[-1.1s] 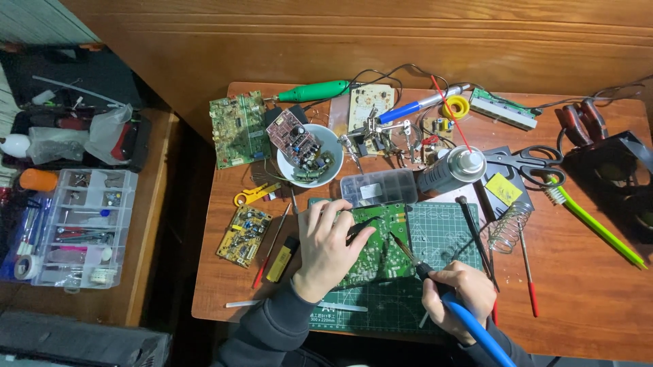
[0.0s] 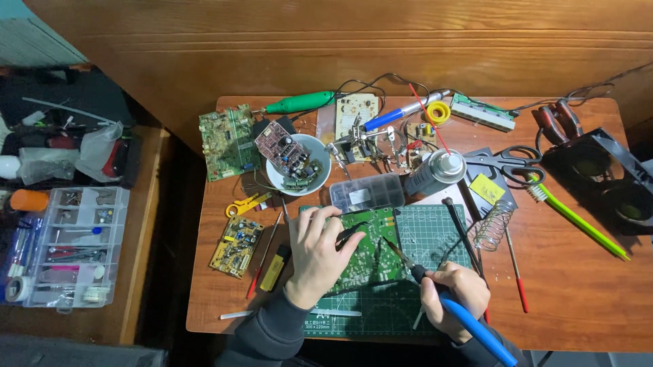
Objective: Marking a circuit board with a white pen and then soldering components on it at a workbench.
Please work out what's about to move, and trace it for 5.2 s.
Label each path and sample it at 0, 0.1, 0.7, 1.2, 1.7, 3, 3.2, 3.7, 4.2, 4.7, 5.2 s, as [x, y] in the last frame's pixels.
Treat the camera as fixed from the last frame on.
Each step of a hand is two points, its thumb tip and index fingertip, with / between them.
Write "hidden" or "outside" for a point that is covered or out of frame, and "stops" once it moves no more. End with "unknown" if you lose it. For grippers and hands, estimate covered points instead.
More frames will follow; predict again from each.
right hand: [425, 276]/[431, 285] [424, 277]/[431, 285] [421, 277]/[428, 282] [420, 276]/[426, 282] [421, 281]/[427, 289] [416, 281]/[422, 285] [418, 280]/[422, 282] [421, 277]/[426, 283] [423, 279]/[428, 287] [419, 282]/[422, 290] [414, 282]/[419, 290]

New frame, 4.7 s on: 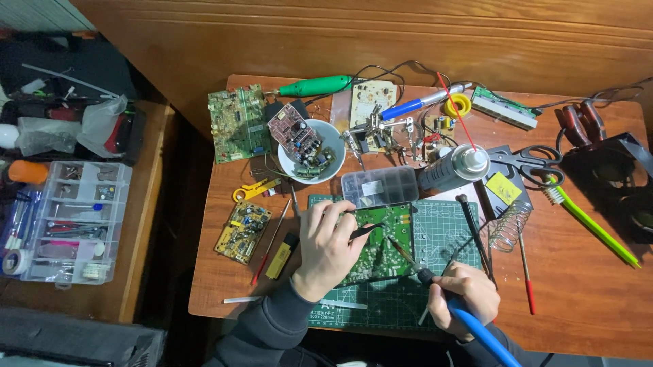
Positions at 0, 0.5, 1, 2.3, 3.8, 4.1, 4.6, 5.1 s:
right hand: [434, 281]/[436, 289] [429, 281]/[433, 288] [428, 281]/[432, 291] [437, 278]/[439, 285] [441, 280]/[443, 286] [444, 282]/[446, 289] stops

